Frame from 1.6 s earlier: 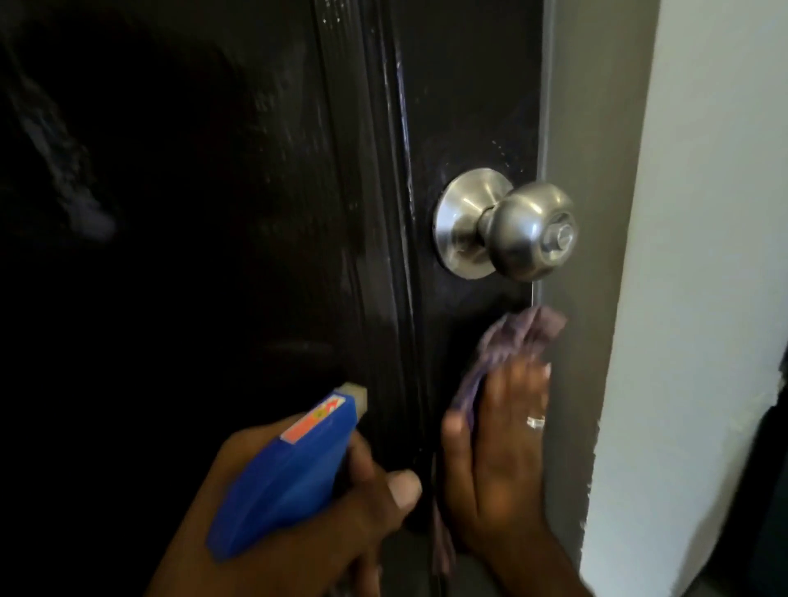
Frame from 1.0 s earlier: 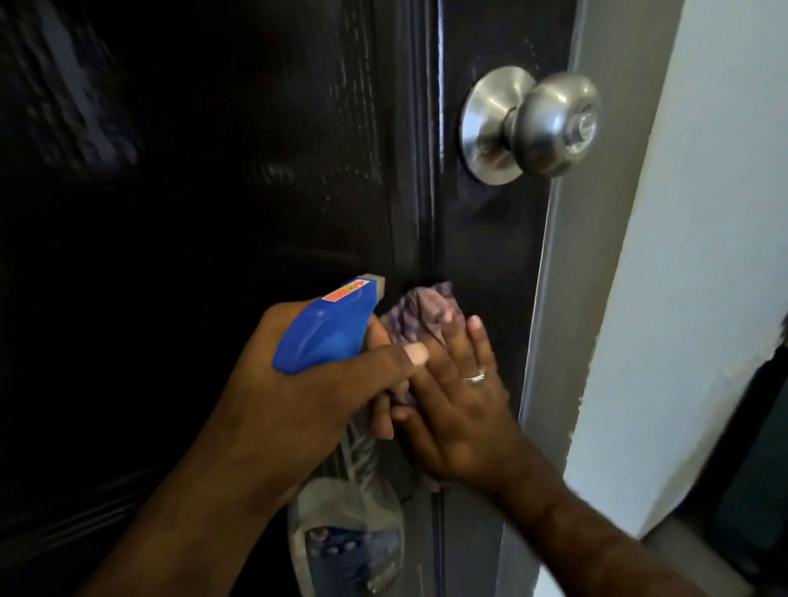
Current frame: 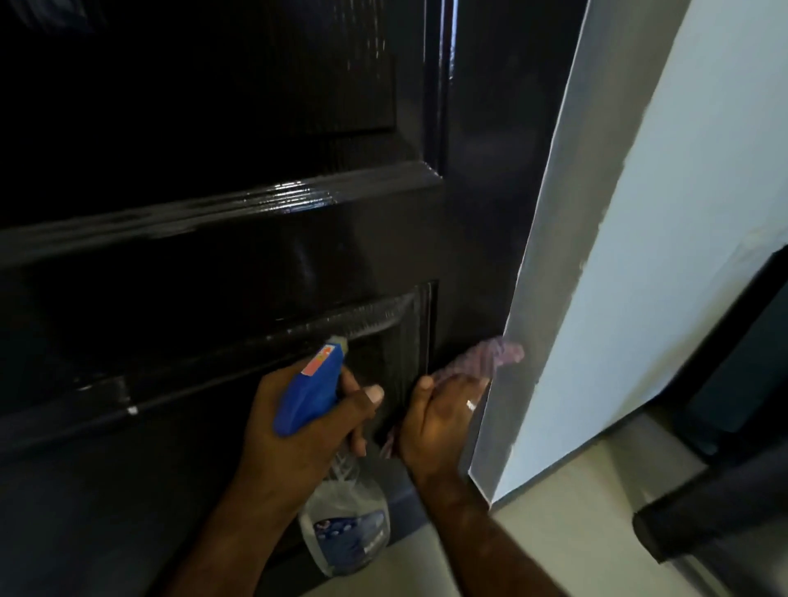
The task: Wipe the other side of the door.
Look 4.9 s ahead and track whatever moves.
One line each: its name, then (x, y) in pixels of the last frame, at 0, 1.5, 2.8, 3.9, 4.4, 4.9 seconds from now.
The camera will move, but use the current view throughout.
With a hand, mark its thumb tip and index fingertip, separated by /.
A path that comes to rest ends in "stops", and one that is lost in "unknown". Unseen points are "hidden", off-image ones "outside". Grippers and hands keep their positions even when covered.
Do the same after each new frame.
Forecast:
spray bottle with blue trigger head: (335, 458) outside outside outside outside outside
purple checked cloth: (465, 372) (54, 450) outside outside outside outside
left hand: (381, 394)/(353, 407) outside outside outside outside outside
right hand: (431, 370)/(475, 347) (93, 460)/(59, 432) outside outside outside outside

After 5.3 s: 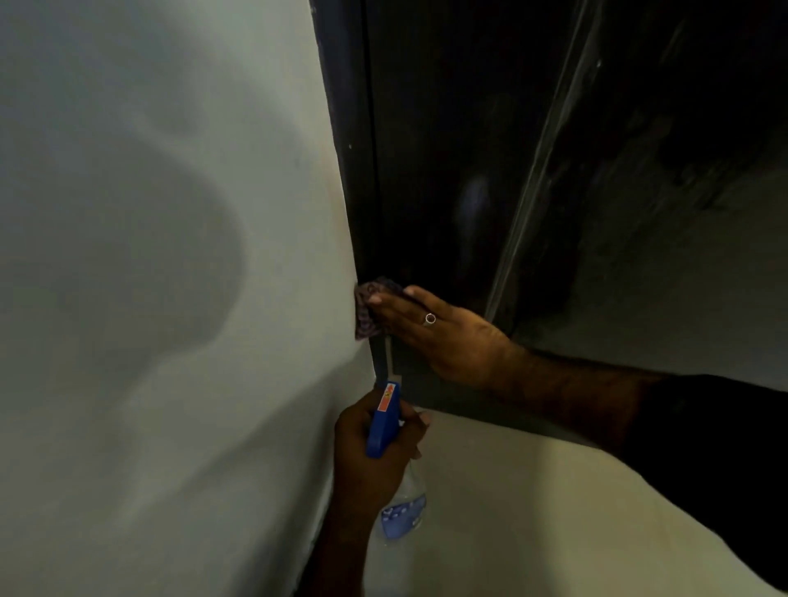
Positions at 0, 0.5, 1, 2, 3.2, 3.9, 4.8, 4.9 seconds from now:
spray bottle with blue trigger head: (395, 465) (394, 475) (404, 477) (441, 504) (690, 544) (692, 502) (634, 480) (634, 478)
purple checked cloth: (376, 309) (428, 392) (418, 393) (517, 436) (738, 508) outside outside outside
left hand: (423, 415)/(407, 416) (424, 436)/(412, 433) (429, 438)/(415, 436) (479, 475)/(465, 477) (744, 556)/(743, 530) (755, 504)/(695, 479) (676, 482)/(652, 463) (678, 482)/(649, 464)
right hand: (433, 337)/(387, 312) (459, 404)/(436, 379) (433, 387)/(423, 370) (541, 444)/(530, 411) (778, 519)/(733, 491) outside outside outside

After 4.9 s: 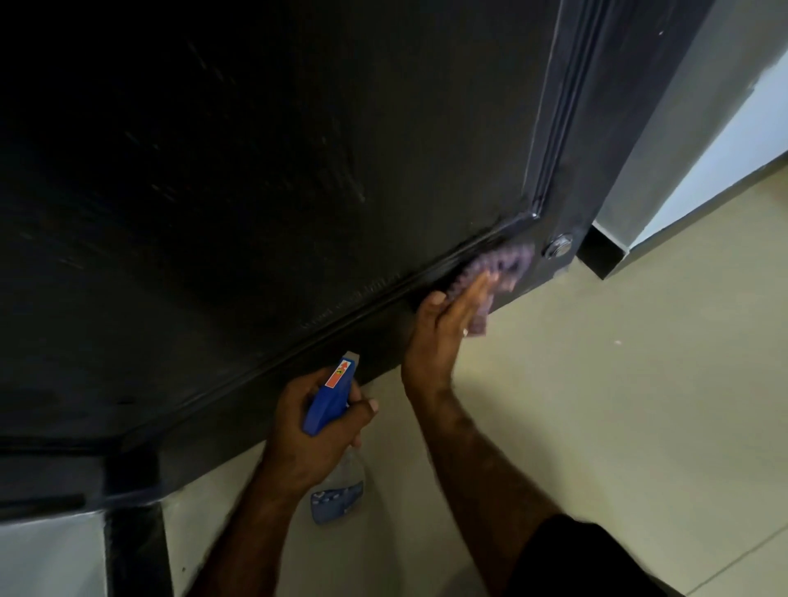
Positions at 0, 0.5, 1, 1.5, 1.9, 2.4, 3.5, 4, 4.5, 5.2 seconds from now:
spray bottle with blue trigger head: (334, 439) (290, 461) (266, 475) (212, 520) (163, 544) (109, 588) (223, 534) (372, 403) (404, 384) (273, 477)
purple checked cloth: (490, 276) (443, 340) (376, 359) (340, 349) (294, 372) (229, 400) (415, 299) (510, 252) (528, 252) (392, 319)
left hand: (372, 408)/(352, 403) (329, 427)/(309, 418) (294, 443)/(279, 435) (247, 480)/(232, 465) (206, 494)/(175, 498) (119, 551)/(118, 547) (275, 477)/(246, 470) (423, 356)/(395, 369) (461, 342)/(447, 331) (302, 435)/(281, 433)
right hand: (460, 283)/(480, 277) (429, 305)/(438, 315) (384, 324)/(393, 320) (311, 354)/(342, 342) (266, 376)/(299, 356) (157, 481)/(239, 418) (396, 292)/(427, 267) (505, 251)/(519, 232) (526, 253)/(532, 234) (375, 329)/(390, 293)

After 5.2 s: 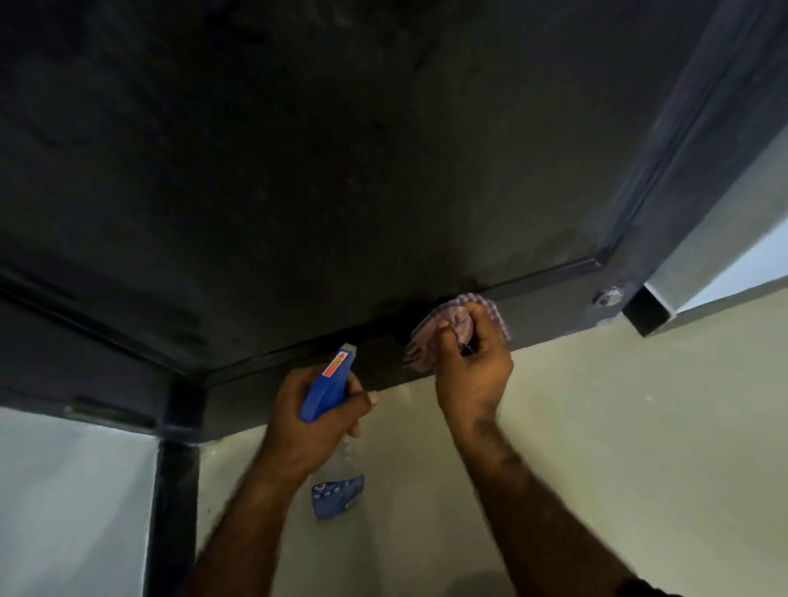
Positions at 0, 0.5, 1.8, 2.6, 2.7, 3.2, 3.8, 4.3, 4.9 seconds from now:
spray bottle with blue trigger head: (332, 433) (149, 521) outside (161, 290) (311, 227) (435, 240) (50, 446) (187, 429) (256, 439)
purple checked cloth: (451, 326) (216, 382) (10, 327) outside outside outside (33, 152) (496, 75) (478, 108)
left hand: (363, 404)/(343, 399) (199, 455)/(185, 472) outside/(8, 444) (289, 75)/(239, 168) (440, 30)/(333, 131) (512, 133)/(464, 154) (112, 333)/(86, 356) (215, 328)/(206, 347) (311, 362)/(265, 347)
right hand: (434, 331)/(453, 304) (212, 383)/(215, 358) (53, 329)/outside outside outside outside (119, 254)/(53, 186) (416, 127)/(528, 24) (435, 189)/(470, 60)

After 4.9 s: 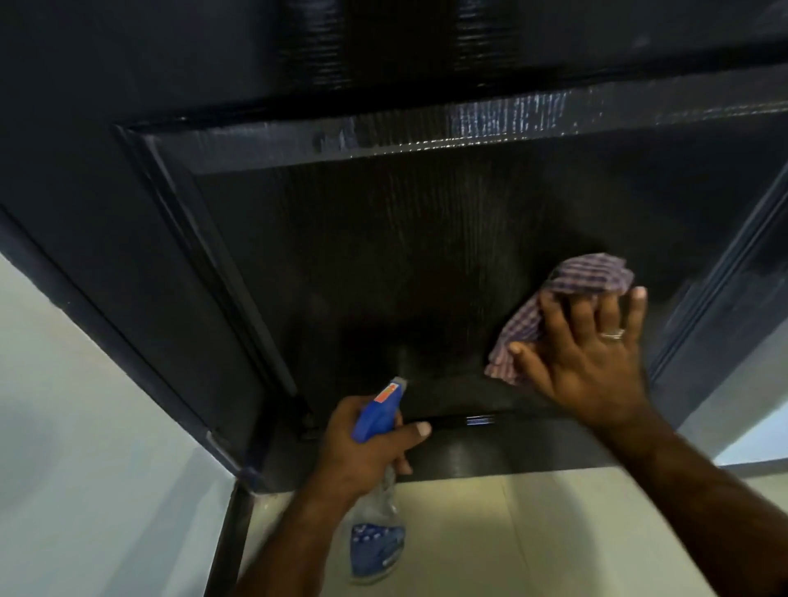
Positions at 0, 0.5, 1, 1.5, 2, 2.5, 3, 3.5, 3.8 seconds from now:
spray bottle with blue trigger head: (378, 482) (292, 513) (396, 511) (391, 505) (573, 428) (632, 421) (609, 441) (644, 421) (640, 392)
purple checked cloth: (557, 302) (322, 360) (634, 335) (410, 396) (726, 230) (682, 479) (658, 474) (670, 471) outside
left hand: (425, 435)/(391, 418) (342, 472)/(316, 483) (432, 469)/(409, 465) (441, 488)/(412, 487) (637, 405)/(585, 402) (694, 389)/(664, 393) (660, 405)/(639, 412) (710, 391)/(678, 396) (684, 346)/(666, 355)
right hand: (520, 337)/(556, 280) (347, 406)/(323, 378) (584, 358)/(644, 314) (466, 417)/(447, 389) (688, 263)/(725, 218) (712, 458)/(707, 432) (690, 459)/(679, 432) (696, 458)/(697, 431) (773, 295)/outside

